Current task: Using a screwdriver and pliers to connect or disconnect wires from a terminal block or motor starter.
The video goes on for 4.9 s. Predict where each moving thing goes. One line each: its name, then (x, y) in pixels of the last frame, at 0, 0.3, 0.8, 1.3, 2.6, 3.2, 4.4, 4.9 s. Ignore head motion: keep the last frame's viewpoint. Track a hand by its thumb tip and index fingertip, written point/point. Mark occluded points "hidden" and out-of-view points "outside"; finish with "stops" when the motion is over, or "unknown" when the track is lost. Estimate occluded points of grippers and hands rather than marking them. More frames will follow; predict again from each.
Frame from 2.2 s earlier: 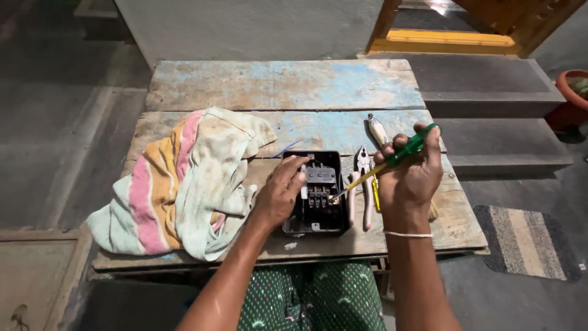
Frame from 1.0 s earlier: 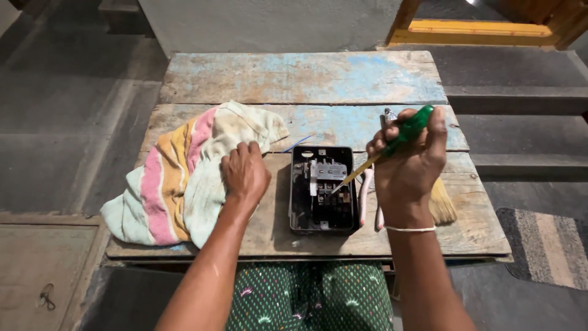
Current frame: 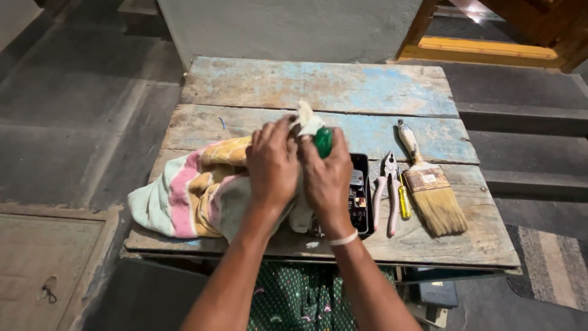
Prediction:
green-handled screwdriver: (322, 170) (313, 179) (328, 177) (309, 165) (394, 138) (395, 135) (372, 159) (340, 158)
striped towel: (225, 184) (223, 187) (225, 183) (233, 181) (239, 184) stops
left hand: (292, 140)/(293, 120) (285, 135)/(282, 110) (298, 140)/(298, 118) (284, 161)/(284, 128) (374, 168)/(381, 165) (374, 167)/(380, 164) (327, 127)/(328, 126) (325, 135)/(325, 130)
right hand: (304, 137)/(310, 143) (300, 151)/(307, 158) (321, 134)/(320, 133) (295, 131)/(300, 129) (436, 88)/(402, 109) (441, 85)/(408, 103) (410, 148)/(397, 154) (397, 172)/(386, 175)

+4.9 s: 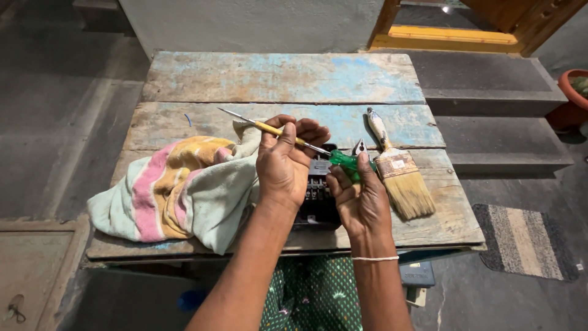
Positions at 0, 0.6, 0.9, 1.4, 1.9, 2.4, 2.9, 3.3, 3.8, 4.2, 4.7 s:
green-handled screwdriver: (308, 147) (306, 142) (350, 136) (399, 134) (365, 112) (360, 115) (358, 116) (356, 119) (365, 117) (360, 119) (368, 126)
left hand: (290, 124)/(290, 120) (312, 131)/(317, 130) (318, 145)/(326, 149) (245, 163)/(230, 133) (333, 153)/(336, 139) (345, 153)/(348, 152) (344, 153)/(346, 152) (343, 152)/(345, 156) (288, 160)/(293, 148) (284, 170)/(290, 151) (312, 140)/(320, 133)
right hand: (365, 157)/(355, 161) (346, 162)/(340, 165) (381, 150)/(378, 152) (435, 113)/(420, 116) (374, 77)/(369, 83) (362, 81)/(358, 84) (361, 88)/(356, 88) (351, 88)/(364, 62) (394, 59)/(380, 76) (387, 62)/(368, 86) (409, 57)/(377, 105)

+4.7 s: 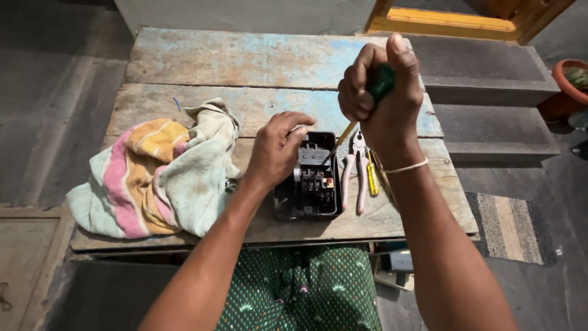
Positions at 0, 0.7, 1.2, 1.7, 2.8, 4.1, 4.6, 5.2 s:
green-handled screwdriver: (358, 116) (351, 112) (348, 104) (348, 107) (342, 105) (353, 112) (347, 107) (348, 105)
left hand: (300, 129)/(309, 122) (343, 132)/(345, 132) (344, 128)/(341, 127) (342, 126)/(348, 122) (337, 127)/(337, 138) (345, 135)/(337, 137) (338, 134)/(338, 138) (337, 139)/(341, 142)
right hand: (404, 40)/(369, 94) (394, 48)/(357, 78) (387, 45)/(352, 66) (395, 40)/(353, 65) (339, 111)/(342, 87) (341, 118)/(346, 95) stops

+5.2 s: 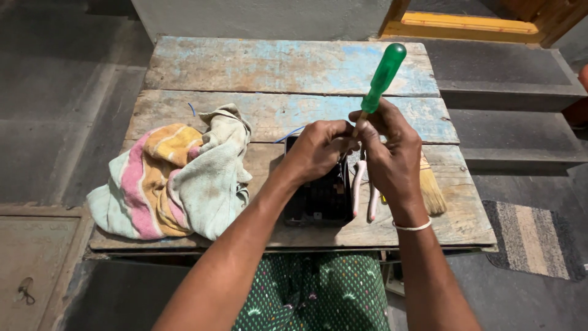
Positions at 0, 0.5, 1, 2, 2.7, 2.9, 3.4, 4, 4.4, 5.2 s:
green-handled screwdriver: (366, 110) (365, 112) (422, 112) (358, 162) (363, 166) (368, 167) (390, 162) (433, 163) (436, 163) (466, 153)
black motor starter box: (319, 182) (319, 182) (316, 181) (320, 179) (324, 179) (328, 176) (352, 170) (363, 168) (390, 165) (390, 165)
wide paintbrush: (423, 168) (423, 168) (423, 168) (423, 168) (423, 168) (423, 168) (423, 168) (423, 168) (441, 140) (467, 112)
left hand: (354, 144)/(358, 147) (358, 143)/(358, 143) (302, 139)/(303, 138) (295, 154)/(290, 131) (302, 153)/(301, 128) (307, 151)/(307, 126) (329, 146)/(328, 122) (335, 147)/(334, 124) (341, 149)/(335, 125) (358, 152)/(350, 128)
right hand: (361, 122)/(363, 101) (354, 126)/(352, 112) (410, 119)/(407, 112) (344, 162)/(351, 169) (349, 169)/(357, 167) (354, 168)/(359, 162) (379, 161)/(378, 156) (414, 172)/(434, 152) (419, 173)/(443, 148) (440, 145)/(463, 146)

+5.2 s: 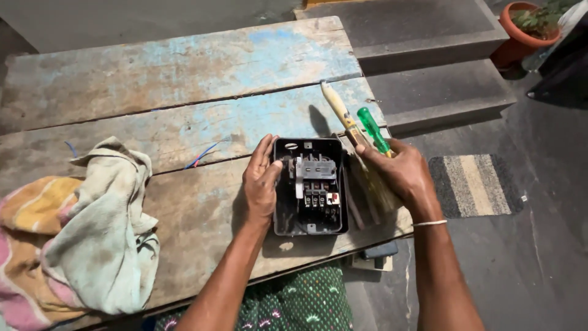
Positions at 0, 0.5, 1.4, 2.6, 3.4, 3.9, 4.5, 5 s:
green-handled screwdriver: (389, 154) (290, 158) (379, 178) (283, 171) (235, 190) (255, 194) (317, 119) (313, 120)
wide paintbrush: (360, 145) (262, 154) (222, 193) (189, 193) stops
pink-handled pliers: (358, 186) (358, 186) (361, 192) (269, 155) (236, 185) (239, 199) (244, 222) (244, 222)
small yellow screwdriver: (356, 192) (356, 192) (365, 184) hidden hidden hidden hidden hidden
left hand: (280, 164)/(269, 137) (223, 168)/(251, 148) (227, 187)/(220, 166) (268, 243)/(256, 203) (222, 248)/(219, 210) (257, 229)/(260, 213) (298, 159)/(306, 151) (302, 160)/(311, 152)
right hand: (360, 151)/(386, 143) (246, 170)/(295, 145) (362, 188)/(379, 183) (280, 178)/(284, 182) (236, 200)/(249, 197) (234, 197)/(231, 196) (304, 119)/(320, 96) (301, 124)/(313, 96)

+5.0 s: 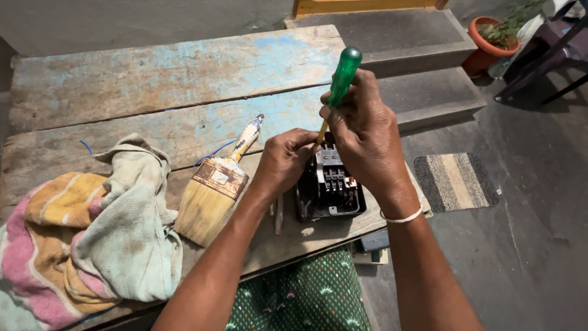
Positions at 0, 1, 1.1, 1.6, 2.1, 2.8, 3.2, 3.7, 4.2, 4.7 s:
green-handled screwdriver: (332, 107) (337, 115) (337, 115) (338, 114) (338, 115) (334, 112) (339, 116) (338, 113) (343, 112) (350, 113)
left hand: (318, 147)/(325, 139) (323, 148)/(326, 145) (322, 145)/(325, 147) (322, 145)/(326, 144) (319, 147)/(323, 147) (317, 151)/(319, 148) (328, 142)/(333, 139) (331, 139)/(332, 131) (338, 132)/(341, 124) (335, 136)/(339, 135)
right hand: (326, 107)/(337, 82) (347, 117)/(342, 88) (348, 117)/(342, 88) (350, 117)/(351, 68) (345, 62)/(341, 66) (355, 53)/(347, 74) (368, 47)/(348, 87) (372, 25)/(341, 76) (376, 18)/(344, 62) (397, 21)/(359, 66)

